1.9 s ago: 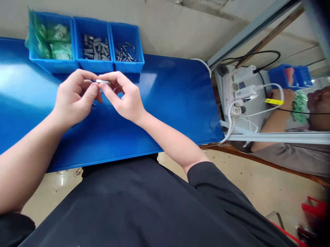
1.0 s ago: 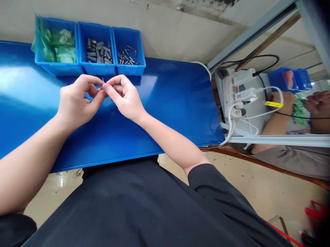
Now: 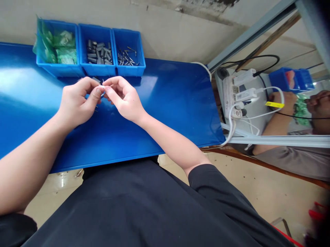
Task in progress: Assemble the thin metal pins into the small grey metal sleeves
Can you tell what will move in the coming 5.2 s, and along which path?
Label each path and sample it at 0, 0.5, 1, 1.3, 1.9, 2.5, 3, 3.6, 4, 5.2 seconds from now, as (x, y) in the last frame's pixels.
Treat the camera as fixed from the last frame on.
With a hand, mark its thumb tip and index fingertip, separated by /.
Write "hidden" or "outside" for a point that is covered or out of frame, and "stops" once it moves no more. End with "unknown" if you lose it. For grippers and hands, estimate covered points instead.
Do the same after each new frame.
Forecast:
small grey metal sleeve: (102, 88) (103, 89) (105, 89) (102, 88) (102, 88) (105, 92) (106, 91) (112, 89) (108, 92) hidden
left hand: (101, 89)/(101, 94) (99, 87)/(99, 95) (107, 94)/(104, 87) (100, 85)/(100, 93) (105, 91)/(102, 89) (104, 92)/(104, 101) (105, 92)/(107, 100) (107, 97)/(109, 91) (109, 96)/(109, 94) (103, 92)/(107, 94)
right hand: (96, 84)/(101, 86) (98, 91)/(97, 88) (93, 85)/(103, 86) (90, 86)/(102, 88) (92, 80)/(106, 88) (93, 84)/(107, 90) (96, 83)/(108, 89) (107, 83)/(114, 85) (105, 87)/(112, 90) (110, 103)/(103, 101)

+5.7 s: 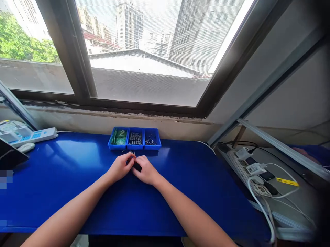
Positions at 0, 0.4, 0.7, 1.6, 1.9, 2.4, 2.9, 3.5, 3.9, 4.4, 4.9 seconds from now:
right hand: (131, 169)/(132, 167) (133, 168)/(131, 167) (133, 166)/(132, 166) (139, 155)/(138, 157) (138, 156)/(137, 156) stops

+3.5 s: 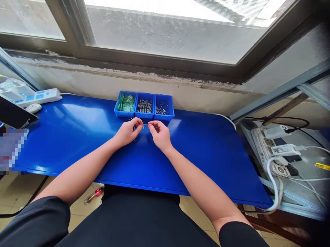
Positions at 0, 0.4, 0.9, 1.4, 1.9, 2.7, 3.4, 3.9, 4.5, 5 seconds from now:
right hand: (146, 124)/(146, 124) (146, 124)/(144, 124) (146, 124)/(144, 124) (146, 123)/(145, 123) (146, 124)/(145, 124) (144, 125)/(144, 126) (143, 123)/(147, 127) (143, 123)/(144, 132) (146, 122)/(145, 131) (147, 121)/(148, 133)

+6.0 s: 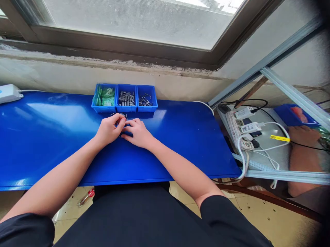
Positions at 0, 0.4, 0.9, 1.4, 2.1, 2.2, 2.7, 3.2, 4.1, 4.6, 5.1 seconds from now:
thin metal pin: hidden hidden hidden hidden (127, 125) (127, 126) (131, 123) (129, 123) (131, 121) stops
right hand: (122, 136)/(120, 133) (118, 138)/(118, 130) (117, 137)/(115, 134) (123, 131)/(120, 131) (126, 128)/(125, 129) (126, 128)/(125, 129) (130, 124)/(129, 123) (131, 124)/(129, 123) (134, 119)/(126, 116) (134, 119)/(130, 119) (133, 119)/(129, 117)

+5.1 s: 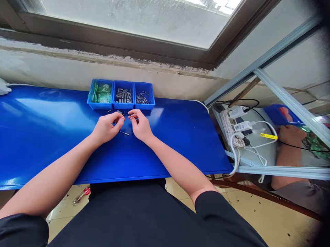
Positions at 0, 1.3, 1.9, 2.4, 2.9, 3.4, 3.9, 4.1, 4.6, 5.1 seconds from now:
right hand: (130, 117)/(126, 114) (128, 118)/(124, 111) (126, 120)/(121, 115) (124, 120)/(124, 117) (124, 120)/(122, 115) (124, 121)/(122, 115) (119, 121)/(130, 118) stops

